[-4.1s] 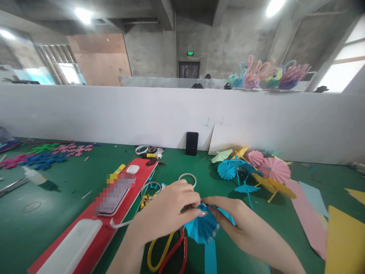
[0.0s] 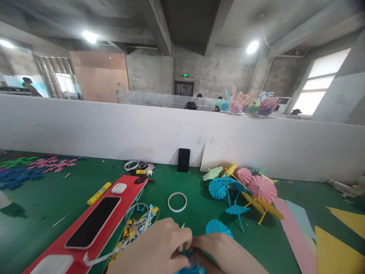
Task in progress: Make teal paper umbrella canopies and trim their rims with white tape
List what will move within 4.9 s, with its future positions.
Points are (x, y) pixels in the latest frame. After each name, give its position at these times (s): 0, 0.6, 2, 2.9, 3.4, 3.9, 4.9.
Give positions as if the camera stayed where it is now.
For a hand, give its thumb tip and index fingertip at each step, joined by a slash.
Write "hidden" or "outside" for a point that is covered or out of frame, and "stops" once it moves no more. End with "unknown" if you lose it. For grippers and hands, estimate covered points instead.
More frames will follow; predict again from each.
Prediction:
teal pleated paper canopy with white-taped rim: (192, 267) outside outside outside outside (196, 267) (196, 257)
left hand: (182, 258)/(178, 258) (180, 258)/(186, 249) unknown
right hand: (194, 258)/(180, 262) (198, 259)/(185, 264) (235, 269)/(223, 272) (237, 261)/(225, 261) (222, 261)/(206, 247) (205, 258)/(200, 235) (200, 259)/(197, 258)

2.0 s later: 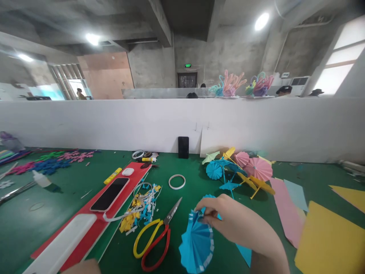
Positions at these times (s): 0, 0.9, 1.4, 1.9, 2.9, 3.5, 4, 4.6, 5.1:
teal pleated paper canopy with white-taped rim: (197, 242) (198, 234) (187, 228) (182, 221) (182, 217) (184, 220) (187, 220) (201, 212) (202, 210)
right hand: (206, 215)/(198, 218) (208, 210)/(199, 211) (198, 212)/(187, 204) (192, 217)/(191, 202) (187, 217)/(187, 218) (192, 216)/(190, 206) (193, 214)/(195, 214) (206, 202)/(209, 196) (195, 212)/(194, 203)

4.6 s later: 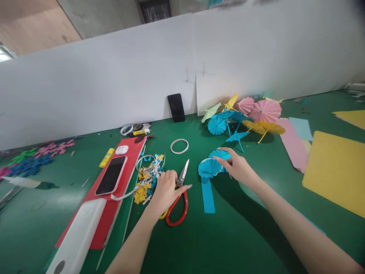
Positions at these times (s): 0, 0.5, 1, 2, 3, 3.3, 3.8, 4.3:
scissors with red and yellow handles: (178, 198) (181, 202) (189, 211) (191, 211) (185, 207) (181, 202) (180, 209) (180, 209)
left hand: (188, 184)/(178, 183) (185, 180)/(180, 187) (191, 187)/(187, 194) (191, 189)/(188, 197) (186, 184)/(182, 191) (182, 177)/(182, 180) (200, 182)/(201, 179) (199, 180)/(201, 183)
right hand: (216, 159)/(217, 152) (208, 171)/(204, 163) (197, 180)/(196, 183) (199, 177)/(200, 187) (201, 175)/(202, 183) (203, 170)/(200, 170) (204, 173)/(202, 170) (208, 179)/(203, 171)

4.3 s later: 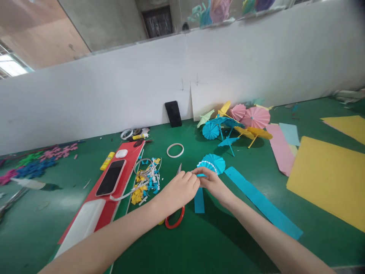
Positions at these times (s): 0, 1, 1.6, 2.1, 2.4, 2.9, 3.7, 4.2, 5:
teal pleated paper canopy with white-taped rim: (206, 167) (206, 167) (206, 167) (207, 174) (209, 176) (187, 180) (185, 171) (187, 194) (185, 192)
left hand: (190, 183)/(192, 185) (189, 180)/(190, 186) (191, 186)/(190, 192) (193, 172)/(194, 172) (197, 170)/(194, 162) (166, 168)/(169, 161) (150, 164)/(159, 170) (164, 171)/(167, 180) (167, 169)/(168, 178)
right hand: (198, 181)/(193, 175) (198, 191)/(192, 190) (200, 192)/(193, 192) (211, 165)/(208, 165) (210, 157)/(207, 157) (178, 170)/(177, 174) (170, 173)/(164, 169) (172, 183)/(174, 193) (175, 180)/(177, 189)

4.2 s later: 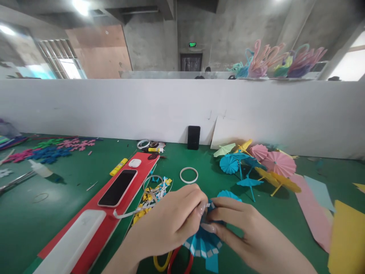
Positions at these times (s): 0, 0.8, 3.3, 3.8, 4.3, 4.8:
teal pleated paper canopy with white-taped rim: (204, 236) (202, 233) (231, 207) (231, 221) (226, 224) (227, 227)
left hand: (202, 205)/(202, 217) (202, 202)/(201, 213) (246, 236)/(247, 228) (224, 205)/(223, 206) (223, 206)/(223, 211) (222, 204)/(223, 209)
right hand: (207, 222)/(208, 236) (208, 218)/(208, 231) (255, 200)/(235, 193) (248, 206)/(237, 216) (240, 206)/(231, 215) (236, 205)/(229, 214)

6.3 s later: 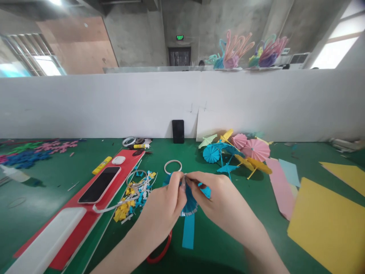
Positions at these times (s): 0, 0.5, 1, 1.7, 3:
teal pleated paper canopy with white-taped rim: (189, 197) (186, 195) (184, 206) (183, 214) (175, 218)
left hand: (181, 185)/(185, 184) (176, 180)/(179, 185) (184, 187)/(181, 190) (177, 185)/(179, 189) (179, 179)/(177, 190)
right hand: (193, 183)/(184, 189) (196, 183)/(185, 184) (195, 190)/(186, 199) (182, 193)/(188, 198) (185, 207)/(177, 211)

